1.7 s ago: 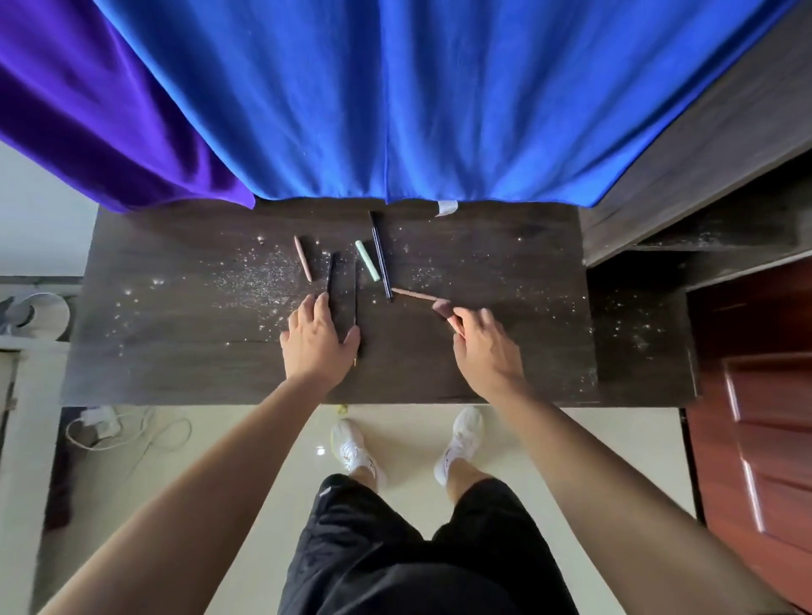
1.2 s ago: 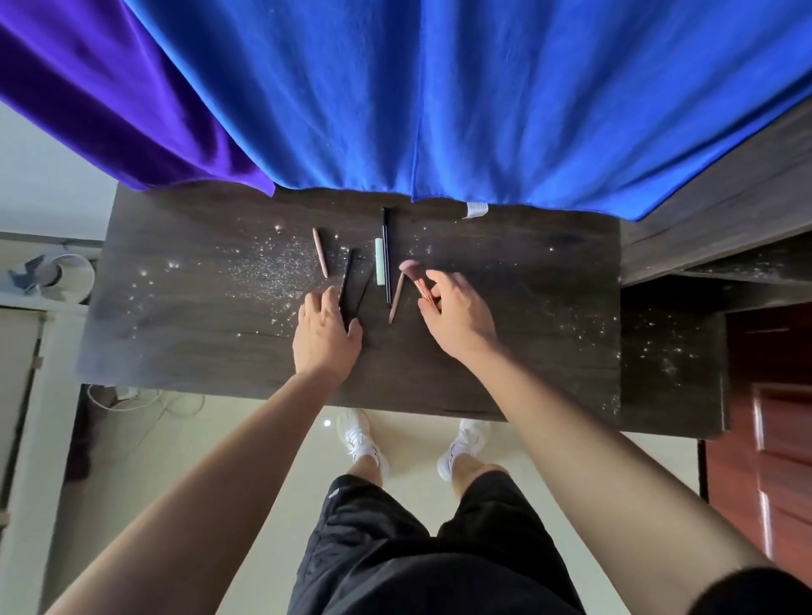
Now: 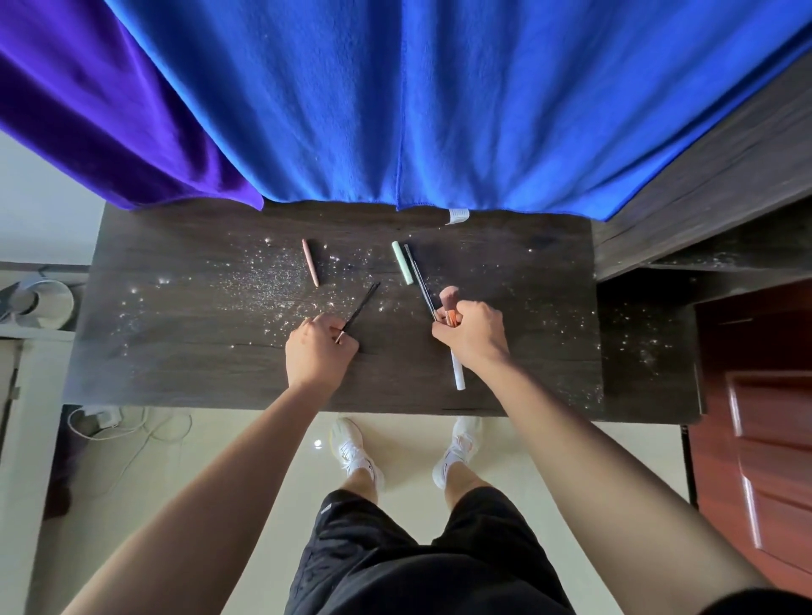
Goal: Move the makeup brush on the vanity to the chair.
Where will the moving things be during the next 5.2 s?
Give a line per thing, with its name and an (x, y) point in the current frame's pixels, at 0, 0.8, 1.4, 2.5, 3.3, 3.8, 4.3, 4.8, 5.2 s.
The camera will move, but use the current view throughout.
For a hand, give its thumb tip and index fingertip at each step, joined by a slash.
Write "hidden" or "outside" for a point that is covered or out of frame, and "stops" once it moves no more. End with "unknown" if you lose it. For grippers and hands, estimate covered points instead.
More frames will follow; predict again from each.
bunch of makeup brushes with white-handled powder brush: (448, 317) outside hidden outside outside outside outside outside hidden
thin black makeup brushes: (358, 312) (715, 405) hidden outside outside outside outside outside hidden
left hand: (345, 340)/(343, 326) (631, 413)/(658, 404) outside outside outside outside outside unknown
right hand: (437, 327)/(449, 331) (743, 525)/(766, 546) outside outside outside outside outside unknown

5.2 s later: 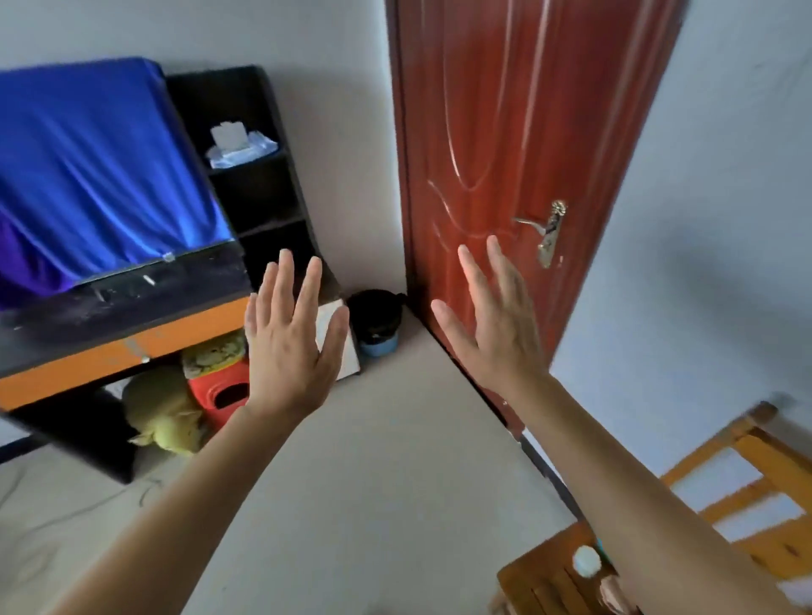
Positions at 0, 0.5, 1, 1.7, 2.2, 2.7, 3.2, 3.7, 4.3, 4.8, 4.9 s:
short rose-gold makeup brush: hidden (104, 296) (104, 296) (104, 296) (104, 296) (110, 293) (86, 236) (140, 210) (204, 318) (369, 429) (425, 439)
mint green makeup stick: (148, 280) (148, 280) (148, 280) (148, 280) (148, 280) (151, 277) (138, 232) (178, 228) (215, 396) (396, 549) (458, 565)
left hand: (338, 308)/(311, 264) outside outside (26, 232)/(9, 223) (87, 276)/(79, 278) (107, 294)/(101, 295) (88, 240)/(86, 238) (147, 222)/(144, 212) (220, 331)/(220, 322) (371, 437)/(380, 432) (427, 449)/(434, 442)
right hand: (439, 301)/(465, 247) (81, 286)/(94, 237) (67, 262)/(78, 231) (90, 226)/(105, 213) (128, 262)/(142, 254) (150, 279)/(155, 278) (138, 235)/(141, 232) (180, 234)/(188, 229) (218, 408)/(234, 405) (390, 560)/(414, 561) (451, 575)/(475, 577)

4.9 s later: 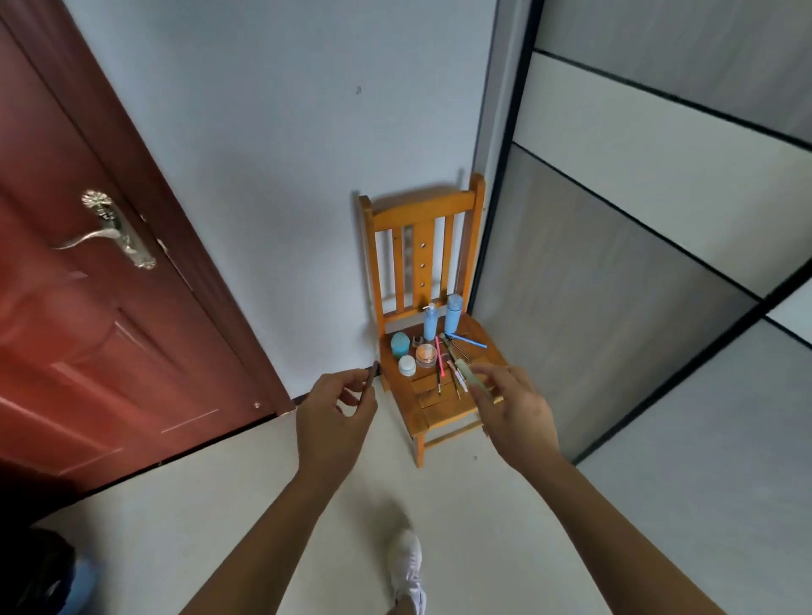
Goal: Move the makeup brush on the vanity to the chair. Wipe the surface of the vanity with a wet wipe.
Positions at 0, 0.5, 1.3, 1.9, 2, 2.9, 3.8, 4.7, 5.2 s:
short rose-gold makeup brush: (370, 378) (430, 247) (428, 366) (429, 339) (429, 339) hidden hidden hidden hidden
mint green makeup stick: (468, 374) (493, 260) (463, 353) (451, 318) (451, 318) hidden hidden hidden hidden
left hand: (371, 391)/(369, 376) (429, 257)/(425, 252) (430, 367)/(427, 368) (401, 313)/(389, 315) (386, 288)/(368, 288) outside unknown
right hand: (471, 386)/(471, 368) (495, 270)/(494, 263) (462, 353)/(464, 351) (446, 297)/(447, 297) (433, 267)/(432, 266) outside unknown

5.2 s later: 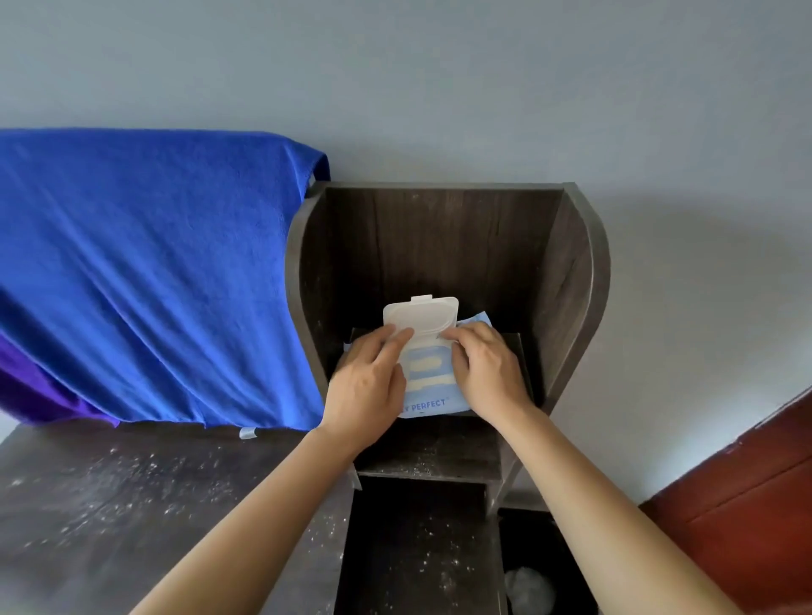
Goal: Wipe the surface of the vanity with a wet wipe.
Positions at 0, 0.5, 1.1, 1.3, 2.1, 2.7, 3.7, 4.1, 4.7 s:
white wet wipe: hidden hidden hidden hidden (426, 357) (436, 330) (293, 538) outside (277, 569)
left hand: (391, 371)/(402, 338) (395, 381)/(391, 362) (393, 380)/(390, 363) (393, 381)/(389, 363) (394, 381)/(389, 362) (394, 382)/(389, 363) (213, 547)/(210, 488) outside/(139, 564) (188, 562)/(189, 526)
right hand: (456, 346)/(447, 335) (434, 367)/(432, 357) (431, 361)/(433, 357) (432, 355)/(437, 350) (424, 359)/(429, 333) (466, 291)/(459, 288) (274, 450)/(281, 471) (222, 562)/(240, 588) (296, 511)/(295, 526)

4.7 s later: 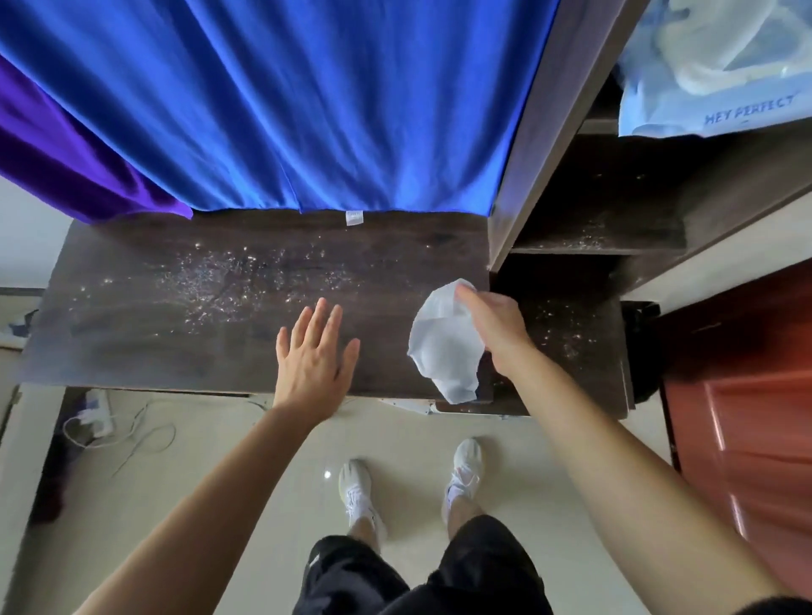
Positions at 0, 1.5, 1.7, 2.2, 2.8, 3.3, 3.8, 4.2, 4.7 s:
white wet wipe: (447, 342) (423, 249) (440, 289) (440, 281) (425, 253) (355, 340) (478, 358) (376, 319) (424, 268)
left hand: (351, 340)/(334, 309) (369, 343)/(363, 307) (368, 342)/(361, 307) (369, 342)/(362, 307) (364, 340)/(359, 309) (287, 359)/(275, 329) stops
right hand: (457, 289)/(456, 303) (398, 264)/(425, 235) (413, 310)/(440, 275) (413, 299)/(433, 267) (398, 268)/(423, 238) (328, 356)/(350, 323) (451, 359)/(490, 340) (343, 344)/(365, 307) (391, 290)/(424, 257)

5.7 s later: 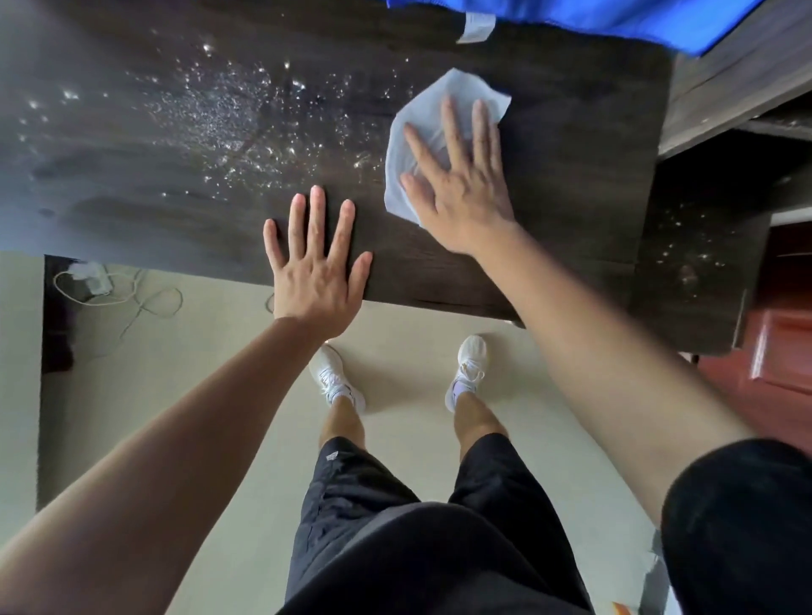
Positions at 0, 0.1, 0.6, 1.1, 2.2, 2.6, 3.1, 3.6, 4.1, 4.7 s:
white wet wipe: (443, 142) (458, 166) (411, 119) (414, 97) (406, 66) (283, 59) (217, 55) (384, 135) (179, 149) (286, 122)
left hand: (361, 253)/(342, 205) (360, 253)/(340, 205) (369, 257)/(342, 204) (370, 259)/(341, 205) (237, 226)/(158, 179) (239, 227)/(157, 180) (236, 226)/(159, 180) (236, 228)/(162, 183) (119, 217)/(71, 166) (167, 222)/(118, 161)
right hand: (409, 176)/(414, 126) (427, 203)/(431, 153) (376, 155)/(395, 95) (365, 119)/(387, 61) (354, 69)/(392, 24) (249, 97)/(262, 39) (182, 91)/(194, 34) (338, 168)/(365, 120) (143, 190)/(156, 133) (236, 140)/(267, 88)

